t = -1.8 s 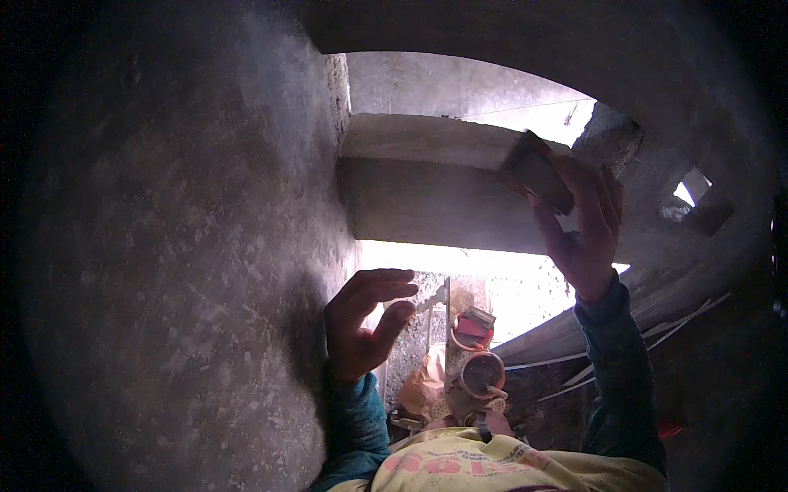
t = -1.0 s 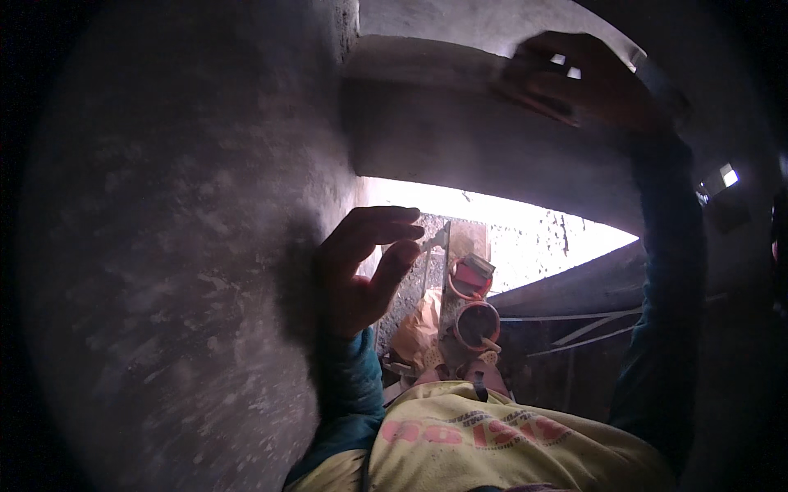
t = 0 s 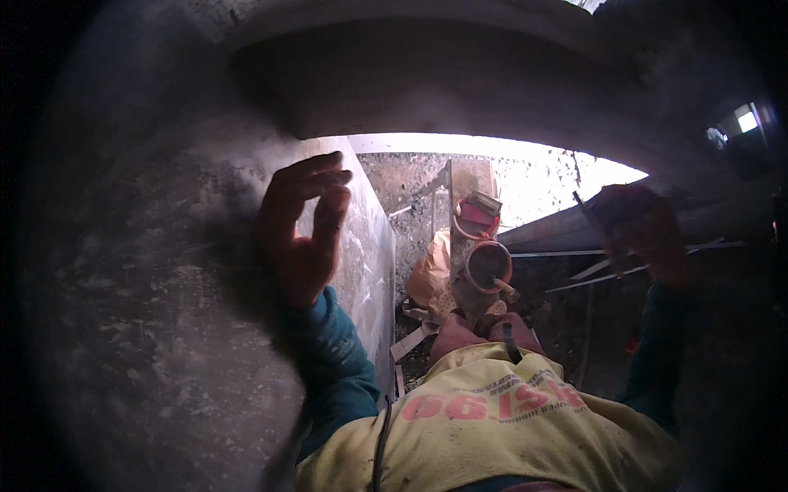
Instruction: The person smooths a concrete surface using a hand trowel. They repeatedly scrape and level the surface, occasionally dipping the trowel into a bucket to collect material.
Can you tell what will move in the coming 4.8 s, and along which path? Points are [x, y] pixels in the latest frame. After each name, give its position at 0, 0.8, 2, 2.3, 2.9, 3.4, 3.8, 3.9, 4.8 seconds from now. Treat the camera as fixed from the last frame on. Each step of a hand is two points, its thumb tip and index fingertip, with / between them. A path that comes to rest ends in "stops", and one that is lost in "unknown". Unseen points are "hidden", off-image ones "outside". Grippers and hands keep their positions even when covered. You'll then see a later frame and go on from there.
small rectangular hand trowel: [597, 228] [561, 299] [476, 270] [474, 271] [495, 250] [527, 215] [510, 154] [507, 153] [497, 279]
left hand: [341, 185]/[339, 179] [430, 146]/[439, 123] unknown
right hand: [622, 216]/[615, 195] [568, 293]/[563, 294] [478, 267]/[476, 269] [472, 259]/[470, 254] [472, 209]/[470, 203] [519, 208]/[509, 183] [511, 168]/[499, 141] [509, 168]/[498, 141] [497, 276]/[494, 275]

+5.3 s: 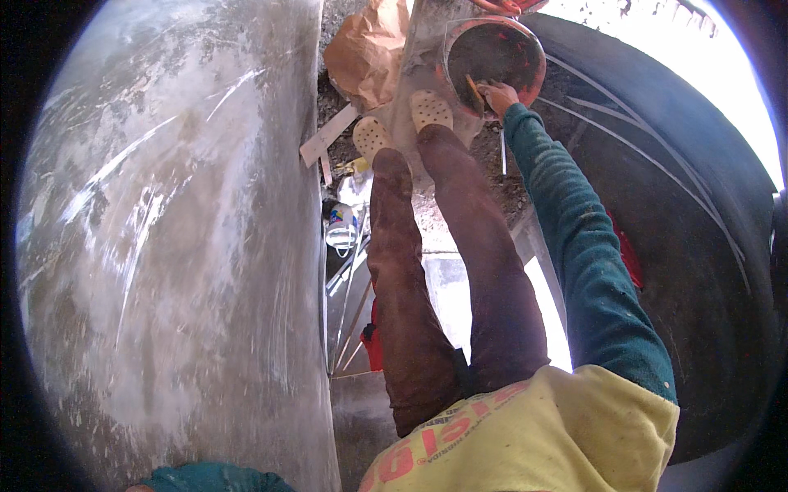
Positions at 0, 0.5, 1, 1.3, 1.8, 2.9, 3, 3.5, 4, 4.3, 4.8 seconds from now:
small rectangular hand trowel: [477, 92] [520, 84] hidden hidden hidden hidden hidden hidden hidden hidden hidden
right hand: [471, 89]/[473, 87] [534, 89]/[513, 80] unknown

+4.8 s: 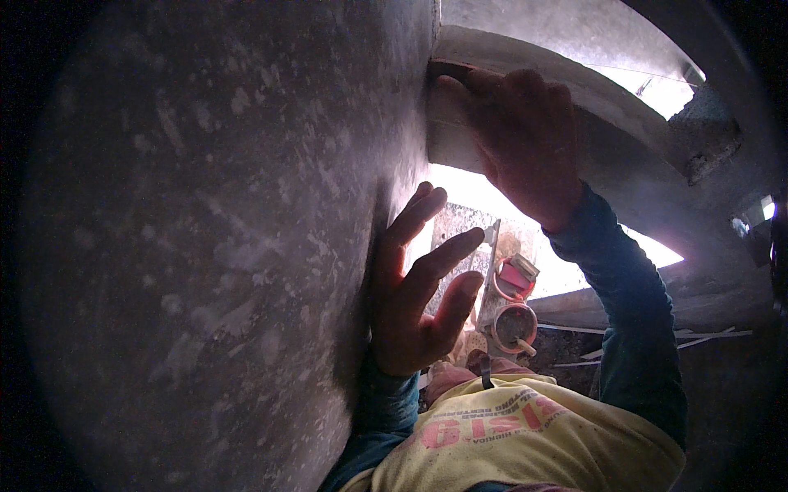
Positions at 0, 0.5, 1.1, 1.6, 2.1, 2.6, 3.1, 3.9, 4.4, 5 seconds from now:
small rectangular hand trowel: [468, 76] [476, 79] [520, 72] [490, 62] [514, 45] [496, 44] [524, 82] [503, 94] [496, 85] [636, 160]
left hand: [476, 274]/[474, 227] [476, 274]/[473, 228] [478, 275]/[476, 228] [478, 276]/[476, 231] [479, 281]/[477, 233] [478, 282]/[475, 238] [480, 275]/[478, 230] [475, 276]/[472, 233] [469, 279]/[464, 236] [460, 278]/[453, 234]
right hand: [484, 117]/[451, 89] [489, 120]/[462, 87] [538, 91]/[512, 35] [501, 60]/[458, 24] [519, 43]/[490, 9] [514, 43]/[485, 11] [547, 108]/[541, 80] [509, 139]/[482, 108] [503, 143]/[479, 109] [618, 183]/[635, 163]

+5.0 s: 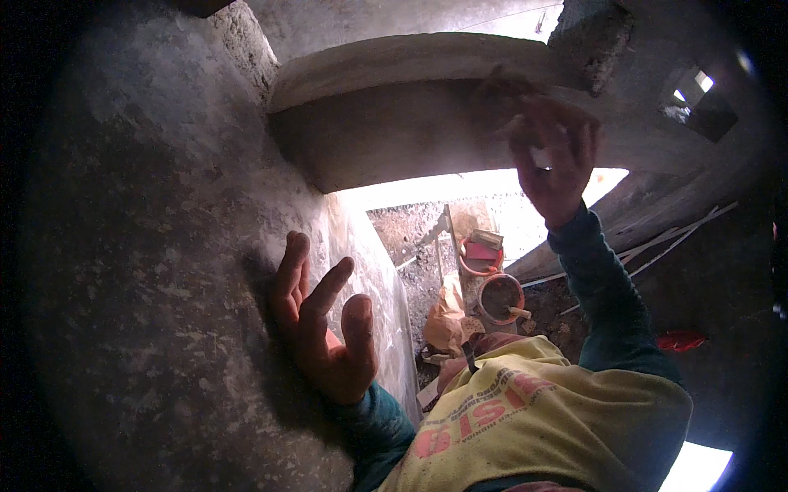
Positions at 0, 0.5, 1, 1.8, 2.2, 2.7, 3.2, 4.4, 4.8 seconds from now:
small rectangular hand trowel: [517, 98] [507, 145] [501, 134] [590, 123] [561, 96] [609, 92] [585, 86] [566, 121] [414, 147]
right hand: [509, 130]/[514, 103] [493, 161]/[494, 134] [506, 159]/[509, 135] [560, 133]/[580, 108] [564, 109]/[570, 69] [580, 56]/[580, 47] [539, 43]/[550, 33] [545, 138]/[566, 117] [415, 176]/[404, 152]

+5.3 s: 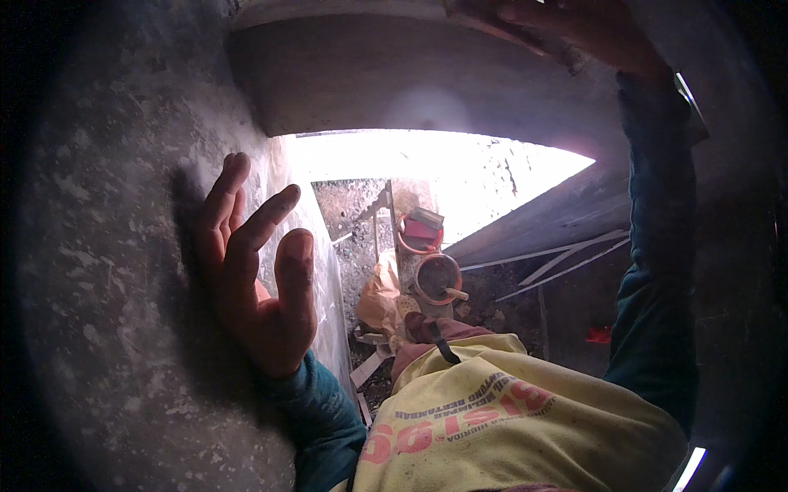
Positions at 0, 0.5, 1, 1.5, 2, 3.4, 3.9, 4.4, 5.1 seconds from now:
small rectangular hand trowel: [505, 25] [524, 26] [463, 11] outside outside [526, 180] [444, 274] [431, 283] [442, 271]
left hand: [295, 235]/[284, 189] [300, 237]/[288, 189] [302, 236]/[293, 190] [308, 233]/[298, 192] [310, 230]/[301, 188] unknown
right hand: [504, 1]/outside [505, 1]/outside [455, 4]/outside outside outside [512, 180]/[514, 177] [445, 270]/[443, 273] [404, 267]/[404, 265] [354, 264]/[355, 262]

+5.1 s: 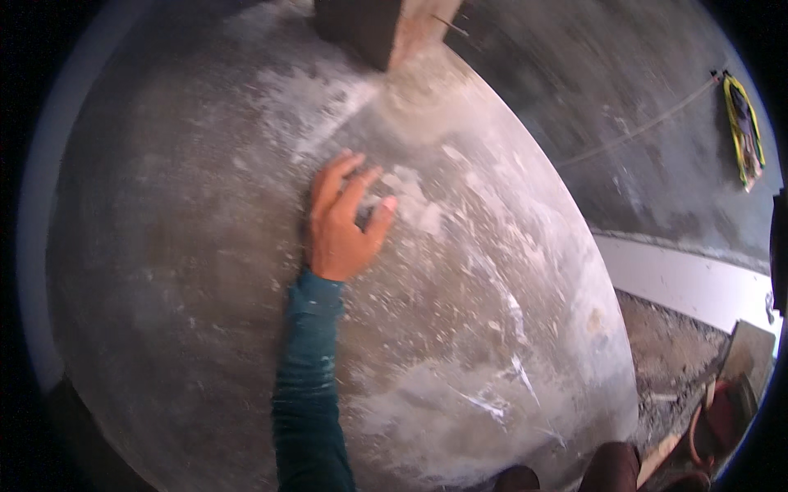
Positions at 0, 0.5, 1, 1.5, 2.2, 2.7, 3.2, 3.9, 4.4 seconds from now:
small rectangular hand trowel: hidden hidden [722, 413] [492, 151] [334, 20] [333, 21] [347, 21] [343, 23] [329, 21]

